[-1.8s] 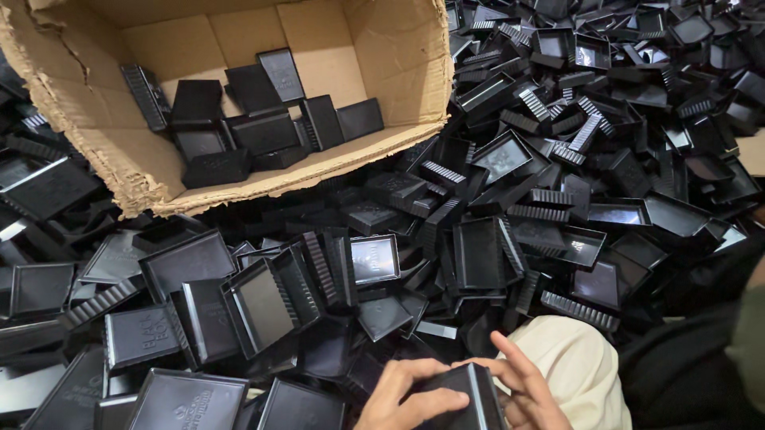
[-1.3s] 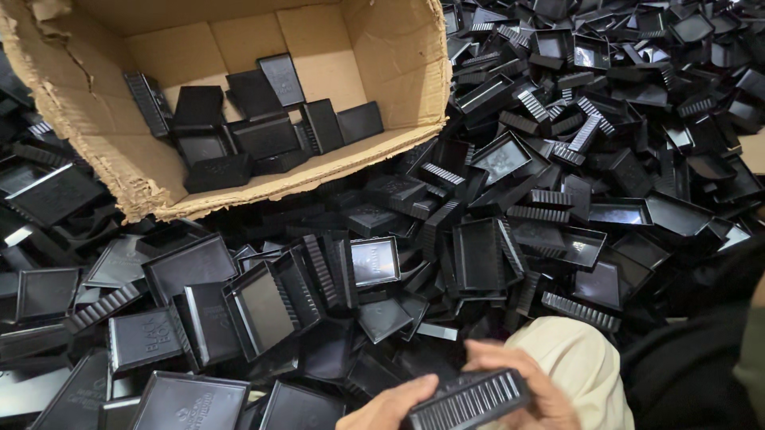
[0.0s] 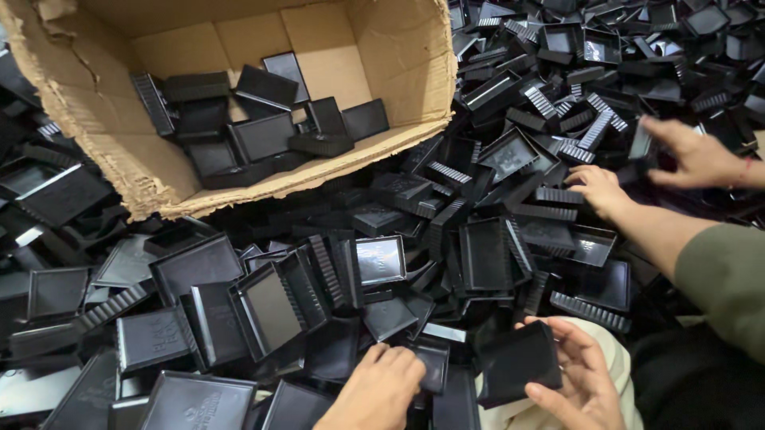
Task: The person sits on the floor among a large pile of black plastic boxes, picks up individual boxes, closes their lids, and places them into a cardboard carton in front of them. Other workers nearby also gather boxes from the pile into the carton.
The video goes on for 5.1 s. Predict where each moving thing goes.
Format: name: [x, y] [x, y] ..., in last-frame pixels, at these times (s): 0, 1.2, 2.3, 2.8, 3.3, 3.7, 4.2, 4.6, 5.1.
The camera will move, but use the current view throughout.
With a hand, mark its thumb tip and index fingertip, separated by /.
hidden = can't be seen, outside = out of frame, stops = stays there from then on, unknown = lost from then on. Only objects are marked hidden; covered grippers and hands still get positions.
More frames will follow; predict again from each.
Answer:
black plastic box lid: [426, 364] [458, 392] [488, 378] [467, 316] [191, 80] stops
black plastic box base: [518, 362] [489, 379] [498, 378] [476, 322] hidden hidden hidden hidden hidden
black plastic box lid: [390, 318] [390, 318] [390, 318] [403, 316] [414, 314] [394, 292] [366, 309] [418, 387] [435, 385]
black plastic box half: [486, 256] [486, 256] [486, 256] [486, 256] [507, 267] [520, 291] [471, 281] stops
black plastic box base: hidden hidden hidden hidden hidden hidden [426, 374] [460, 379] [478, 375]
left hand: [415, 403]/[415, 379] [443, 412]/[456, 377] [470, 427]/[457, 397] [440, 312]/[430, 302] [389, 354]/[416, 316] [422, 354]/[411, 260] [375, 345]/[359, 273] [411, 389]/[422, 353] [443, 403]/[443, 364]
right hand: [533, 388]/[553, 323] [496, 420]/[490, 333] [534, 368]/[514, 342] [501, 318]/[503, 284] [493, 304]/[535, 286] [533, 313]/[549, 280] [460, 398]/[448, 357] [453, 386]/[459, 371] [493, 401]/[474, 339]

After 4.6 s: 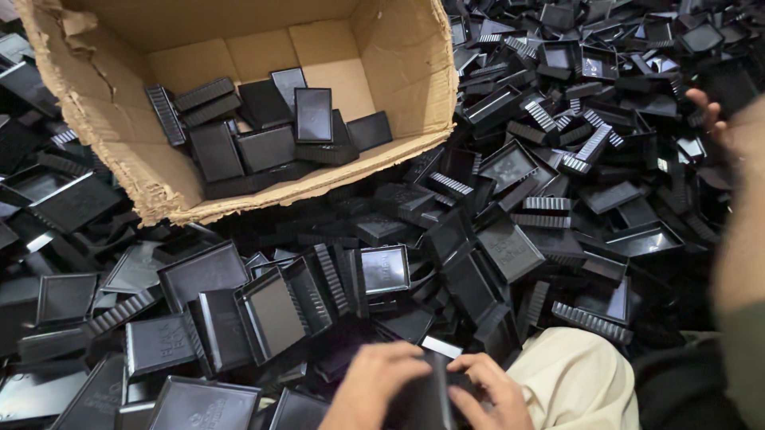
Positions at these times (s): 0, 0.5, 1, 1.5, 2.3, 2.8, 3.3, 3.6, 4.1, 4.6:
black plastic box lid: [418, 394] [435, 391] [452, 393] [461, 400] [477, 396] [175, 69] stops
black plastic box base: [460, 388] [478, 384] [489, 388] [473, 403] [485, 400] hidden hidden hidden hidden hidden
black plastic box lid: hidden hidden hidden hidden hidden hidden [423, 340] [468, 363] [484, 363] [296, 69]
black plastic box base: hidden hidden [494, 252] [494, 252] [494, 252] [482, 251] [509, 304] [510, 361] [498, 382] [304, 67]
left hand: [412, 397]/[423, 361] [443, 410]/[443, 372] [451, 413]/[465, 386] [453, 408]/[440, 359] [445, 405]/[435, 371] [400, 292]/[411, 280] [414, 346]/[432, 291] [466, 407]/[439, 336] [442, 382]/[448, 349] [347, 185]/[328, 151]
right hand: [454, 395]/[459, 381] [493, 410]/[474, 348] [504, 407]/[490, 340] [471, 411]/[469, 367] [490, 405]/[500, 367] [489, 281]/[497, 269] [529, 347]/[550, 330] [501, 403]/[519, 312] [517, 378]/[513, 319] [482, 357]/[500, 308]

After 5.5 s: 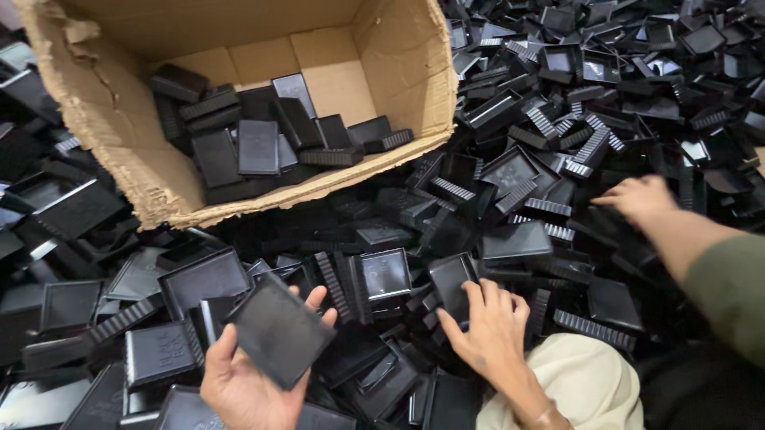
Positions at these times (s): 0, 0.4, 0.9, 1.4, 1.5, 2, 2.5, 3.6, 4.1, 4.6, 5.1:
black plastic box lid: [281, 331] [417, 376] [440, 399] [467, 383] [467, 396] [216, 155] stops
black plastic box base: [453, 284] [462, 385] [483, 393] [479, 395] [473, 406] hidden hidden hidden hidden hidden hidden
black plastic box lid: hidden hidden hidden hidden hidden [453, 404] hidden [467, 382] [489, 370] [484, 386] [259, 73]
black plastic box base: hidden hidden hidden hidden hidden hidden [548, 327] [516, 395] [502, 390] [492, 393] [271, 70]
left hand: [228, 332]/[269, 291] [408, 397]/[402, 346] [448, 415]/[466, 399] [422, 415]/[427, 387] [423, 417]/[423, 384] [390, 272]/[378, 263] [458, 418]/[452, 388] [458, 423]/[444, 402] [480, 404]/[464, 372] [457, 410]/[432, 366] [344, 212]/[330, 192]
right hand: [442, 319]/[464, 283] [467, 429]/[465, 330] [498, 418]/[481, 345] [491, 396]/[492, 340] [490, 402]/[492, 356] [483, 367]/[490, 312] [581, 347]/[553, 331] [495, 418]/[527, 337] [498, 407]/[512, 345] [516, 396]/[518, 369] [473, 327]/[505, 299]

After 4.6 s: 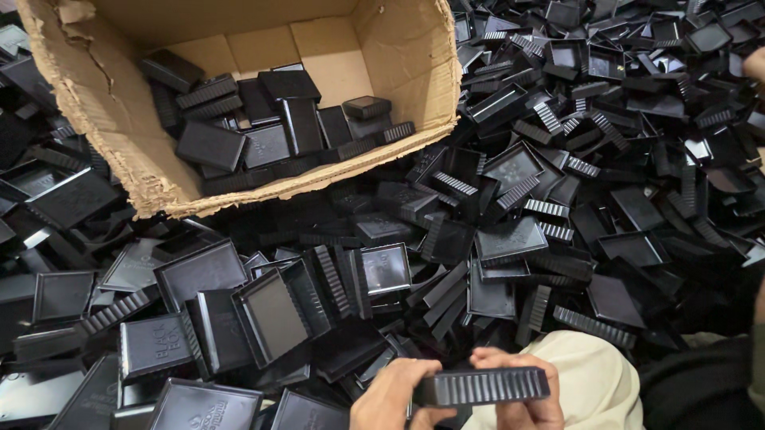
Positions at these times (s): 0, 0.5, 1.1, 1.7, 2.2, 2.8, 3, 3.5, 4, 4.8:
black plastic box lid: [480, 381] [260, 62] [235, 94] [235, 94] [235, 94] [235, 94] [235, 94] hidden hidden hidden
black plastic box base: [488, 388] [273, 59] hidden hidden hidden hidden hidden hidden hidden hidden
black plastic box lid: hidden hidden [375, 252] [459, 356] [471, 369] [359, 122] [216, 98] stops
black plastic box base: hidden hidden [536, 317] [492, 357] [503, 356] [371, 124] hidden hidden hidden hidden
black plastic box base: hidden hidden [501, 262] [501, 262] [501, 262] [501, 262] [486, 264] [514, 311] [520, 347] [471, 360]
left hand: [453, 405]/[430, 361] [344, 206]/[332, 185] [393, 278]/[396, 257] [463, 362]/[453, 314] [468, 411]/[465, 352] [349, 182]/[320, 140] [416, 259]/[407, 252] [445, 313]/[447, 299] [474, 392]/[469, 333] [435, 375]/[429, 335]
right hand: [511, 392]/[514, 365] [470, 323]/[502, 295] [528, 336]/[559, 292] [492, 388]/[488, 309] [522, 380]/[519, 296] [489, 296]/[501, 248] [490, 288]/[489, 246] [527, 325]/[513, 278] [545, 346]/[511, 306] [487, 363]/[493, 311]

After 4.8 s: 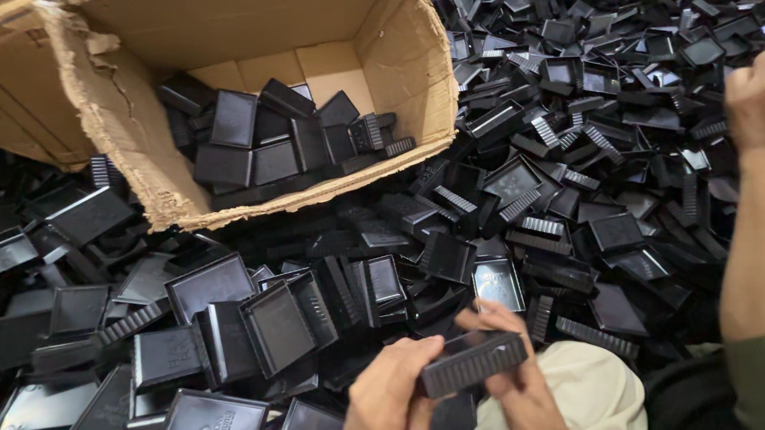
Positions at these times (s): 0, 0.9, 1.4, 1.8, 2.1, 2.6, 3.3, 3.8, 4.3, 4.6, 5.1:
black plastic box lid: [469, 356] [258, 104] [258, 104] [258, 104] [258, 104] [258, 104] hidden hidden hidden hidden hidden
black plastic box lid: hidden hidden [450, 353] [459, 367] [463, 378] [456, 335] hidden hidden hidden hidden hidden
black plastic box base: [497, 284] [514, 298] [480, 347] [499, 359] [502, 373] [463, 341] hidden hidden hidden hidden hidden
black plastic box lid: hidden hidden hidden hidden hidden hidden [447, 312] [462, 362] [461, 368] [451, 365] [458, 368]
black plastic box base: hidden hidden hidden hidden hidden hidden [503, 281] [498, 351] [495, 364] [487, 365] [496, 366]
left hand: [441, 385]/[435, 344] [430, 317]/[429, 307] [467, 376]/[456, 332] [467, 412]/[457, 357] [452, 400]/[466, 374] [408, 343]/[416, 304] [442, 344]/[434, 320] [443, 372]/[445, 326] [461, 406]/[467, 346] [445, 392]/[459, 343] [438, 383]/[461, 361]
right hand: [493, 373]/[497, 321] [517, 331]/[529, 289] [488, 399]/[480, 320] [492, 410]/[499, 312] [483, 418]/[498, 319] [475, 348]/[482, 306] [513, 312]/[531, 284] [503, 393]/[492, 319] [485, 409]/[489, 329] [483, 411]/[481, 334] [524, 388]/[490, 327]

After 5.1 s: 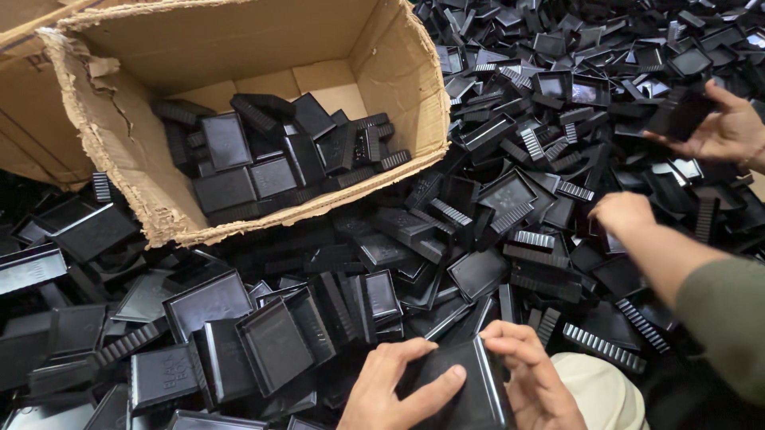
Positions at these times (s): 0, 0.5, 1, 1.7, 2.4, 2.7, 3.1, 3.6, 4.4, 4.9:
black plastic box lid: [457, 385] [454, 388] [194, 108] hidden hidden hidden hidden hidden hidden hidden
black plastic box base: [495, 382] [461, 394] hidden hidden hidden hidden hidden hidden hidden hidden
black plastic box lid: hidden hidden hidden [309, 293] [433, 373] [454, 376] [462, 375] [216, 178] stops
black plastic box base: hidden hidden [501, 307] [488, 347] [474, 377] [472, 362] [468, 381] hidden hidden hidden
black plastic box base: hidden hidden hidden [547, 328] [547, 328] [547, 328] [547, 328] [550, 327] [520, 373] [524, 371]
left hand: [436, 400]/[459, 378] [430, 407]/[424, 362] [424, 302]/[418, 301] [351, 335]/[347, 294] [454, 397]/[422, 347] [464, 419]/[442, 360] [421, 400]/[428, 359] [417, 296]/[406, 293] [486, 388]/[469, 329] [492, 411]/[489, 352]
right hand: [522, 405]/[489, 342] [481, 398]/[480, 351] [492, 315]/[512, 309] [497, 340]/[502, 309] [485, 399]/[461, 319] [486, 405]/[474, 306] [484, 382]/[471, 337] [540, 348]/[542, 312] [502, 405]/[507, 310] [496, 413]/[513, 318]

